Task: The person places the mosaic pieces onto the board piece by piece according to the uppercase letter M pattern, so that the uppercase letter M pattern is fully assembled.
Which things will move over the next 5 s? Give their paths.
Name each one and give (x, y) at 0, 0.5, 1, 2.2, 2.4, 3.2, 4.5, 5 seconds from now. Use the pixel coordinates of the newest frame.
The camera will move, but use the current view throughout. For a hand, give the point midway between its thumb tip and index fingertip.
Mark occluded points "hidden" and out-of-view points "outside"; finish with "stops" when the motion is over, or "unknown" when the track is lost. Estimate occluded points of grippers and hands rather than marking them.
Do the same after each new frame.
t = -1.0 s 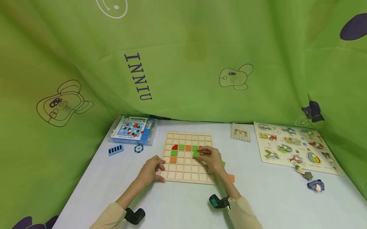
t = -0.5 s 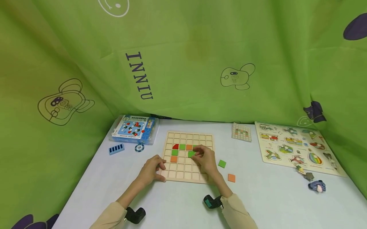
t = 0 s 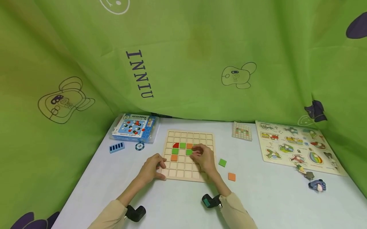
green square tile: (222, 163) (222, 163) (222, 163) (219, 155) (212, 153) (203, 154) stops
orange square tile: (232, 177) (232, 177) (232, 177) (232, 177) (232, 177) hidden (229, 166) (218, 157)
right hand: (191, 153) (209, 161) (235, 172) (222, 156) (216, 155) (208, 153) (234, 169) (222, 159)

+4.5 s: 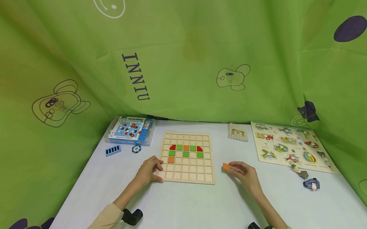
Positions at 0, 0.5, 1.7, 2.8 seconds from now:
orange square tile: (226, 167) (214, 158) (200, 161) (200, 161)
right hand: (230, 169) (218, 160) (205, 160) (200, 163)

